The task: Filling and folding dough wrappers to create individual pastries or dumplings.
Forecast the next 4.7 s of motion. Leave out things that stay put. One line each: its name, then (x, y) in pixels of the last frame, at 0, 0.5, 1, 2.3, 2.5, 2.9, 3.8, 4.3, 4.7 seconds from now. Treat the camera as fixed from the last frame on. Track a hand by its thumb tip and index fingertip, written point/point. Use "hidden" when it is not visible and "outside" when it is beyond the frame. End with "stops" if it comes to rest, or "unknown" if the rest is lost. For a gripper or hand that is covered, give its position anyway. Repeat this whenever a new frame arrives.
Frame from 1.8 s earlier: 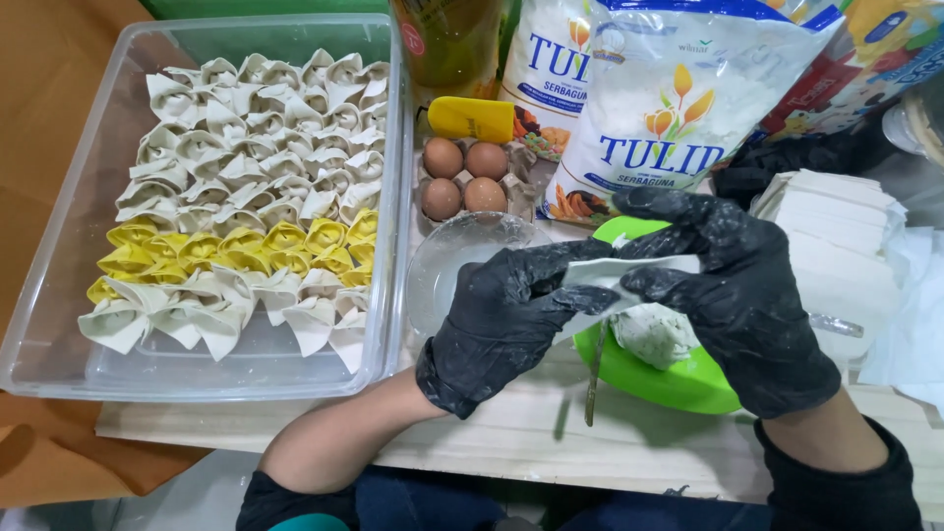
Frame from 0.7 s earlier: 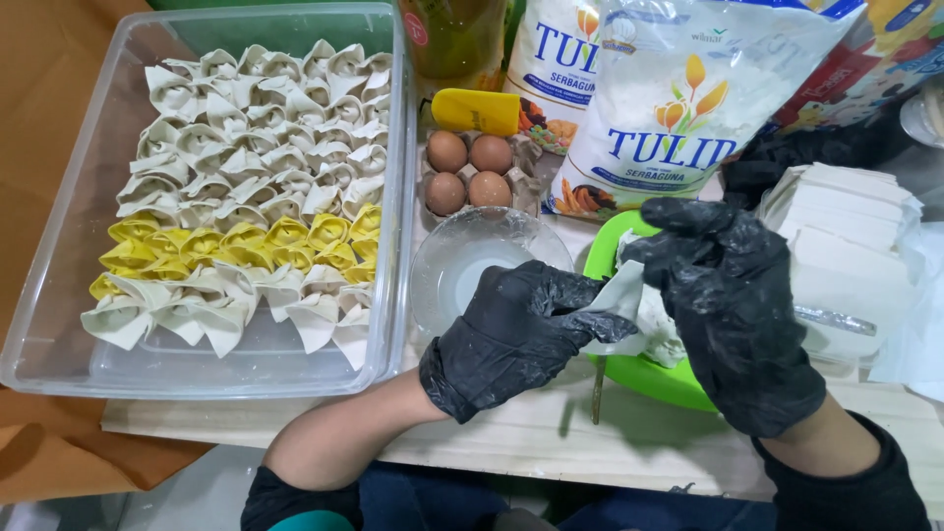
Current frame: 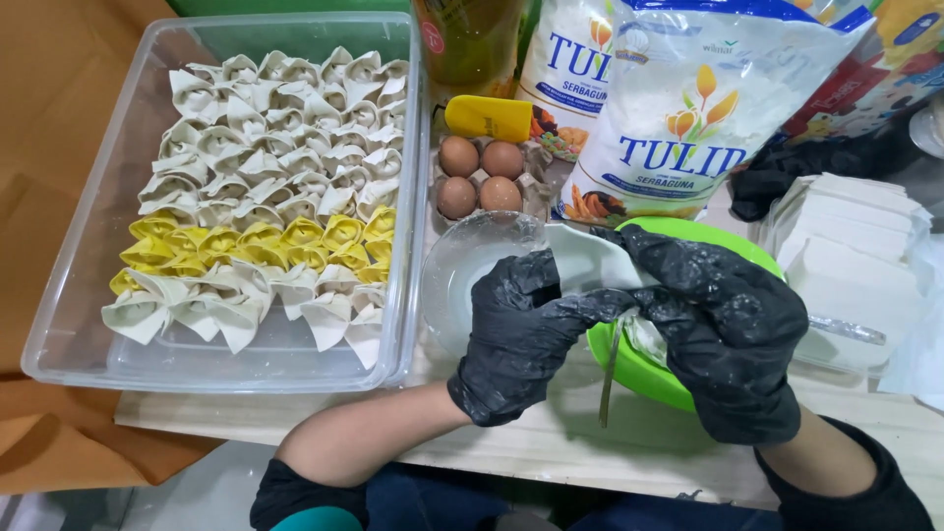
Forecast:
white filled dumpling wrapper: (593, 263) (586, 283) (589, 279) (567, 277) (564, 275) (567, 272) (635, 293) (640, 303) (627, 308)
left hand: (619, 294)/(586, 288) (616, 309)/(547, 332) (627, 303)/(613, 295) (597, 282)/(591, 270) (590, 279)/(584, 269) (593, 278)/(585, 273) (603, 310)/(605, 268) (604, 308)/(617, 278) (606, 296)/(613, 269)
right hand: (626, 299)/(635, 249) (622, 282)/(634, 247) (627, 286)/(640, 262) (612, 294)/(615, 255) (602, 294)/(613, 257) (604, 288)/(618, 263) (678, 271)/(701, 250) (645, 267)/(658, 245) (635, 280)/(642, 256)

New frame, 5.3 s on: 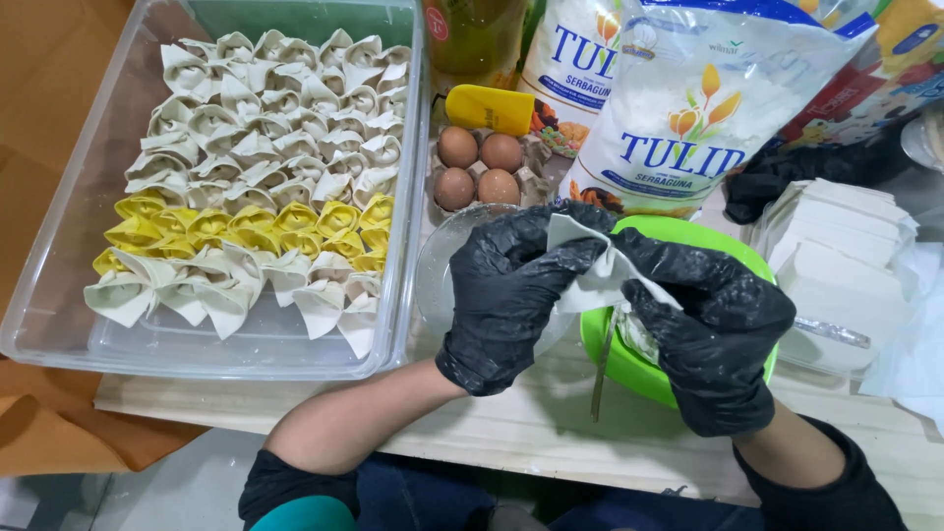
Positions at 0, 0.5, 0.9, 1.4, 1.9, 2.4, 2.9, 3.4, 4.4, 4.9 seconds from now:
white filled dumpling wrapper: (602, 270) (608, 295) (606, 291) (601, 290) (574, 314) (547, 283) (516, 265) (517, 281) (522, 286) (515, 274)
left hand: (596, 245)/(599, 217) (595, 275)/(583, 253) (574, 285)/(602, 252) (587, 273)/(593, 259) (565, 304)/(567, 300) (545, 275)/(541, 257) (519, 239)/(519, 237) (507, 264)/(518, 252) (503, 278)/(517, 261) (510, 262)/(514, 237)
right hand: (638, 283)/(638, 241) (624, 274)/(635, 245) (621, 275)/(637, 257) (609, 273)/(630, 232) (560, 305)/(569, 264) (581, 277)/(578, 258) (568, 305)/(564, 295) (593, 284)/(546, 247) (573, 268)/(573, 216) (576, 299)/(546, 275)

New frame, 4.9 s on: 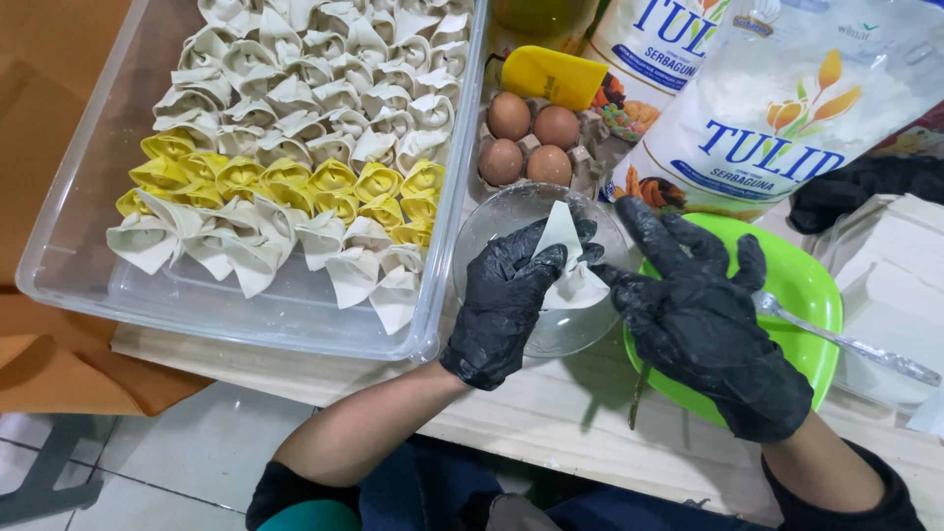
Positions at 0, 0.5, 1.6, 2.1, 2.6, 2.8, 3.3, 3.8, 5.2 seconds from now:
white filled dumpling wrapper: (568, 263) (582, 288) (594, 294) (607, 308) (614, 321) (614, 319) (610, 324) (624, 303) (610, 276)
left hand: (564, 249)/(571, 223) (579, 268)/(590, 246) (565, 297)/(592, 267) (589, 304)/(612, 269) (572, 317)/(626, 295) (580, 315)/(619, 293) (632, 300)/(629, 277) (643, 297)/(644, 264) (608, 318)/(611, 274)
right hand: (629, 297)/(598, 266) (632, 266)/(604, 228) (627, 294)/(620, 275) (629, 292)/(640, 271) (626, 291)/(639, 266) (625, 290)/(632, 261) (618, 290)/(623, 273) (640, 268)/(637, 255) (623, 279)/(624, 260)

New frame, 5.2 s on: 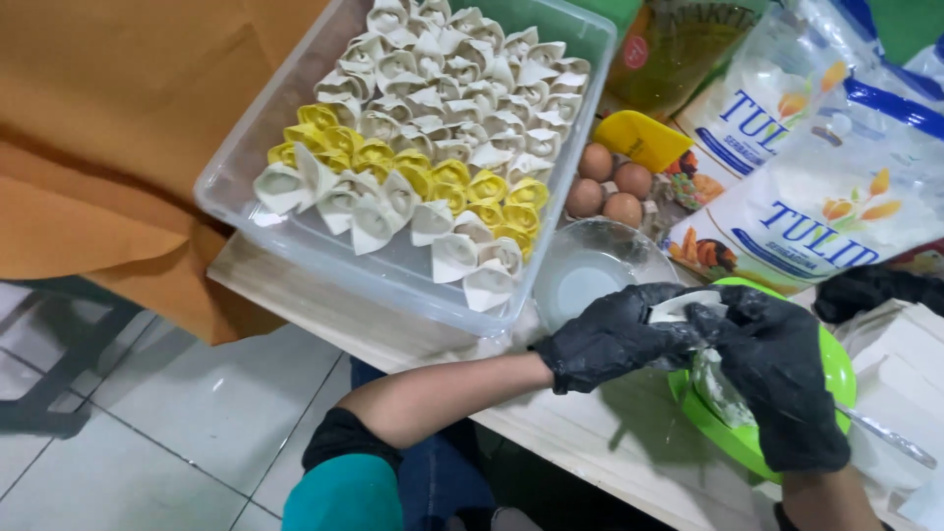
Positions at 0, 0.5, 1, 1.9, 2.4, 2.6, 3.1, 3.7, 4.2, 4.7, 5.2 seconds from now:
white filled dumpling wrapper: (684, 308) (450, 234) hidden hidden (422, 242) stops
left hand: (693, 336)/(690, 304) (469, 338)/(419, 202) (438, 354)/(424, 251) (448, 319)/(435, 211) (674, 423)/(720, 375) (727, 417)/(763, 354) (760, 457)/(808, 395) (706, 454)/(748, 392) (708, 446)/(747, 386) (704, 445)/(744, 390) (692, 444)/(730, 396)
right hand: (692, 314)/(696, 299) (446, 232)/(441, 219) (403, 229)/(424, 212) (472, 193)/(473, 180) (742, 342)/(750, 349) (857, 378)/(851, 375) outside outside outside outside outside

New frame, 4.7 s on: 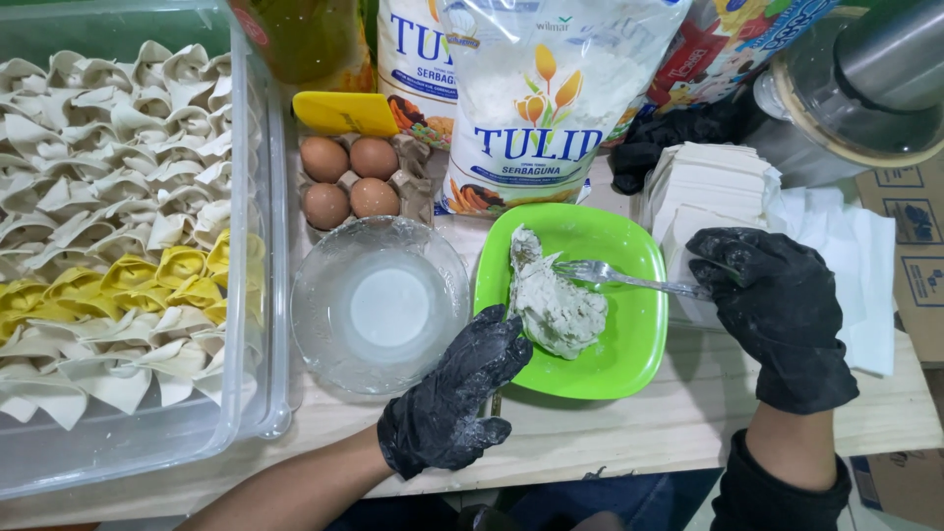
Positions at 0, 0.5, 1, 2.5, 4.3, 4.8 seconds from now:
square white dough wrapper: hidden (706, 246) (572, 337) (370, 282) (419, 299) (417, 294)
left hand: (505, 428)/(521, 353) (492, 435)/(515, 362) (542, 400)/(566, 326) (327, 309)/(364, 243) (373, 330)/(377, 328) (387, 350)/(395, 318)
right hand: (716, 269)/(703, 241) (732, 263)/(716, 244) (618, 401)/(602, 362) (682, 255)/(689, 266) (460, 287)/(417, 257) (452, 382)/(403, 335)

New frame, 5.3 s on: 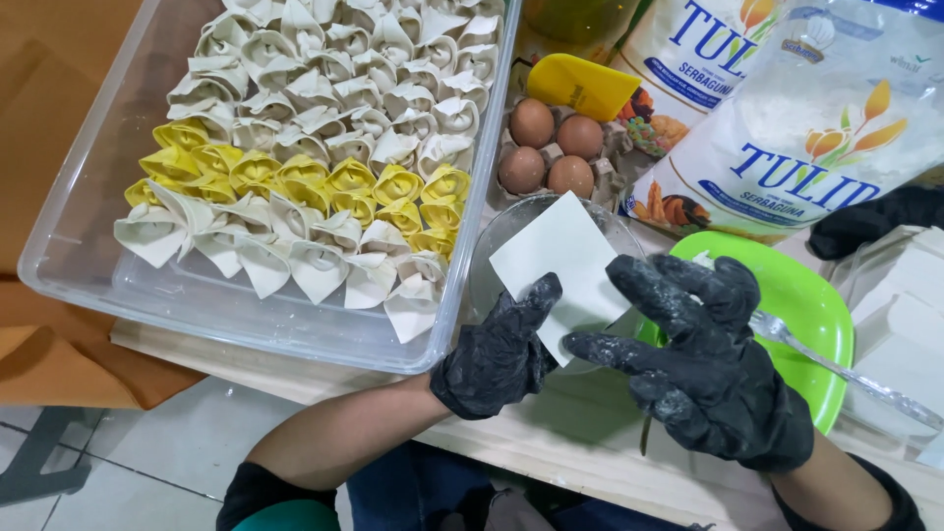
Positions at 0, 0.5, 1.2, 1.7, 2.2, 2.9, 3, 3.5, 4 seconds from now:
square white dough wrapper: (561, 273) (558, 267) (562, 271) (582, 326) (594, 379) (621, 395) (619, 397) (616, 391) (595, 401)
metal fork: (835, 367) (835, 367) (835, 367) (781, 330) (912, 343) (844, 342) (843, 335) (839, 345) (784, 331)
left hand: (536, 332)/(545, 293) (520, 315)/(557, 290) (544, 287)/(554, 250) (556, 360)/(564, 305) (536, 433)/(548, 355) (551, 443)/(595, 397) (550, 441)/(593, 398) (572, 396)/(599, 362) (542, 422)/(562, 384)
right hand: (652, 395)/(587, 340) (651, 359)/(609, 313) (743, 306)/(741, 239) (794, 372)/(781, 326) (900, 368)/(844, 330) (791, 338)/(779, 345) (793, 325)/(782, 346) (798, 351)/(789, 327) (796, 345)/(778, 327)

